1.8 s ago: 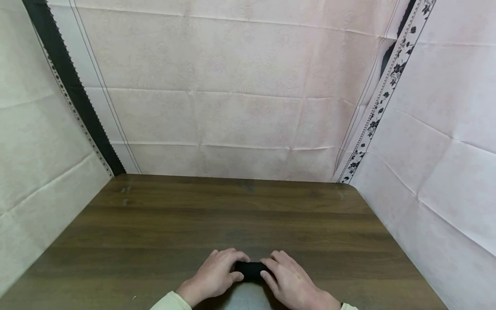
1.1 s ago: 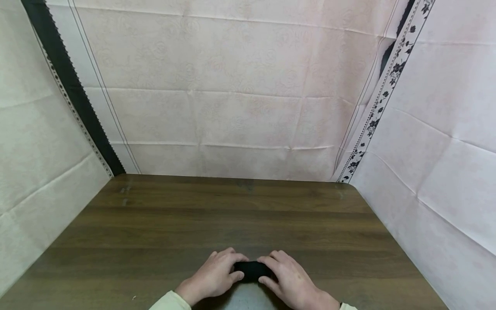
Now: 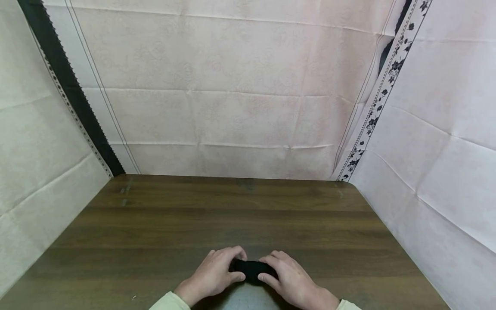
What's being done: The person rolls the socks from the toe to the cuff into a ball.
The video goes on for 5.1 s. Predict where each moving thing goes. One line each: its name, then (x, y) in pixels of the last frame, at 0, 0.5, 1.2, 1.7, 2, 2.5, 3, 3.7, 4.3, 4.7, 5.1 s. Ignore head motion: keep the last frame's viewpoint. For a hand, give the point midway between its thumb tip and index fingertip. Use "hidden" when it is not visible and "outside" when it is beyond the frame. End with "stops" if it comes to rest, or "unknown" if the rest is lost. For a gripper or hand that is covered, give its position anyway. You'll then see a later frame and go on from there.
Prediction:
black socks: (253, 271) (254, 270) (254, 266) (252, 261) (252, 260) (258, 253) (254, 249) (250, 247) (248, 251) (245, 259) (243, 264)
left hand: (245, 271) (244, 269) (241, 264) (240, 249) (242, 247) (243, 254) (239, 246) (240, 241) (236, 245) (235, 252) (235, 257)
right hand: (256, 271) (257, 269) (255, 264) (256, 261) (257, 260) (265, 251) (262, 247) (260, 246) (256, 249) (252, 255) (249, 259)

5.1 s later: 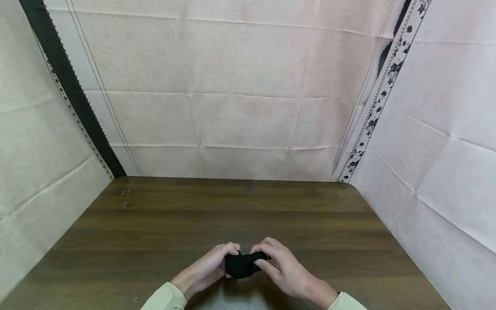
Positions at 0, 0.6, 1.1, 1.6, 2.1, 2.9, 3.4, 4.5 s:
black socks: (244, 264) (243, 264) (246, 258) (249, 256) (246, 253) (243, 249) (246, 249) (250, 254)
left hand: (236, 258) (237, 258) (237, 247) (240, 252) (238, 249) (236, 247) (238, 249) (241, 254)
right hand: (250, 259) (249, 260) (252, 254) (254, 252) (254, 242) (247, 253) (259, 250) (263, 243)

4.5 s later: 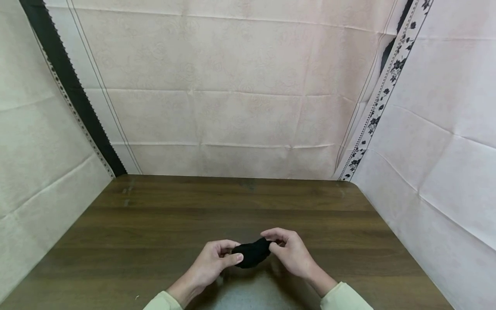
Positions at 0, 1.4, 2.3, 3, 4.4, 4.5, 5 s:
right hand: (264, 242) (261, 258) (265, 241) (261, 246) (256, 248) stops

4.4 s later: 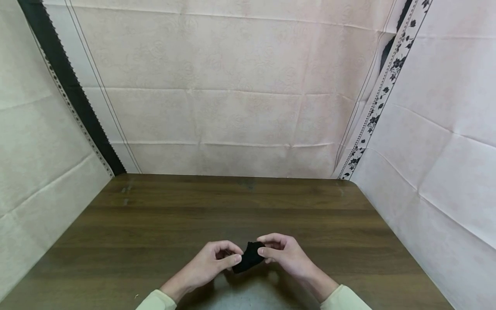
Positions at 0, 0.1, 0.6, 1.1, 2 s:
left hand: (241, 258) (241, 261) (237, 260) (240, 264) (226, 259)

